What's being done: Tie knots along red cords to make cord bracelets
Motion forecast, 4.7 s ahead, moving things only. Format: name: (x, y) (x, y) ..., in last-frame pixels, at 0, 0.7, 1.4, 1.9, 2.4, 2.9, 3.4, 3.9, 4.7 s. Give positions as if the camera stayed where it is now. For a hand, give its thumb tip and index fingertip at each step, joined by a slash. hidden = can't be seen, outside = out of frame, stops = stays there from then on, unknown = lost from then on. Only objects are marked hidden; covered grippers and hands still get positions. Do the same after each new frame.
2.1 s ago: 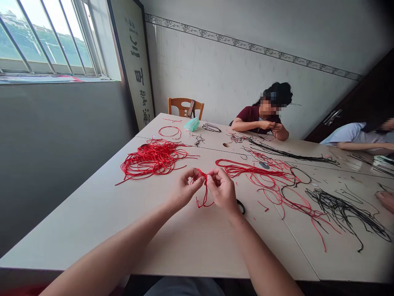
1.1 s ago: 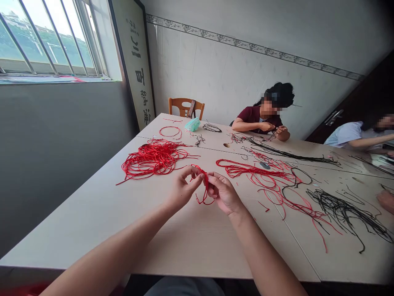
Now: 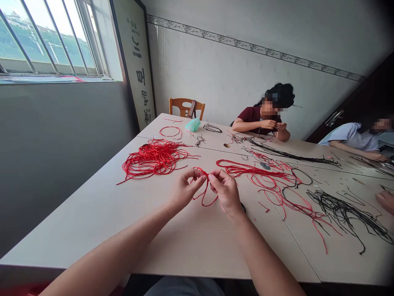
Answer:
red cord bracelet: (206, 180) (207, 180) (205, 180) (206, 179) (202, 178) (203, 177) (198, 172) (197, 172) (199, 178)
left hand: (206, 176)/(205, 181) (207, 177)/(205, 181) (206, 177)/(203, 181) (206, 177)/(206, 181) (205, 175)/(202, 178) (203, 176)/(203, 178) (199, 171)/(201, 175) (194, 168)/(197, 171) (197, 174)/(200, 176)
right hand: (210, 175)/(209, 177) (211, 177)/(209, 179) (210, 177)/(208, 178) (209, 177)/(210, 179) (206, 177)/(207, 175) (205, 177)/(204, 174) (203, 172)/(203, 173) (202, 170)/(203, 169) (204, 174)/(208, 170)

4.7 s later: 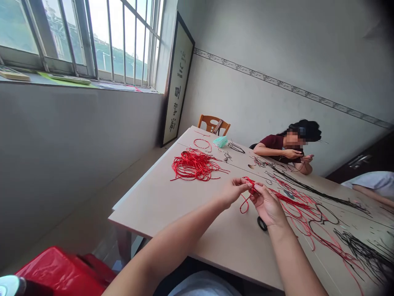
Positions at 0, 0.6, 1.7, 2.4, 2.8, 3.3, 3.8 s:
right hand: (256, 186)/(256, 184) (259, 188)/(257, 187) (262, 187)/(258, 187) stops

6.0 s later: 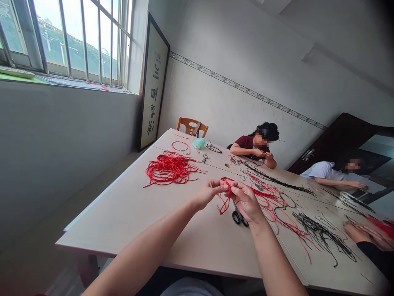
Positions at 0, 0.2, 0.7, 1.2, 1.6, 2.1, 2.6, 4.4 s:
red cord bracelet: (228, 192) (227, 191) (228, 192) (227, 192) (227, 190) (226, 190) (227, 188) (232, 199)
right hand: (232, 187)/(231, 187) (230, 189)/(231, 190) (232, 191)/(231, 192) (231, 187)/(231, 189) (231, 186)/(232, 188) (230, 188)/(230, 187) (231, 187)/(231, 187) (238, 193)/(237, 192)

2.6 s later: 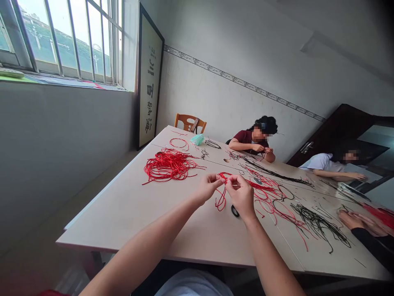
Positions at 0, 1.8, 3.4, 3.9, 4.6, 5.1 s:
red cord bracelet: (224, 183) (230, 193) (229, 195) (227, 192) (212, 212) (217, 202)
right hand: (228, 182)/(228, 181) (236, 187)/(235, 186) (233, 187)/(232, 186) (231, 186)/(229, 185) (213, 204)/(212, 209) (223, 194)/(219, 194)

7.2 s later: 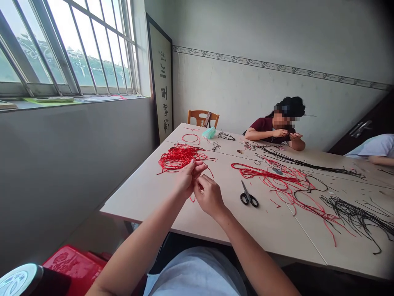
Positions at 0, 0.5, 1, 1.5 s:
red cord bracelet: (200, 175) (193, 177) (219, 164) (223, 139)
left hand: (196, 161)/(202, 164) (198, 152)/(203, 164) (207, 161)/(206, 175) (204, 170)/(205, 173)
right hand: (198, 183)/(196, 187) (209, 180)/(207, 172) (230, 157)/(227, 157) (220, 124)/(223, 126)

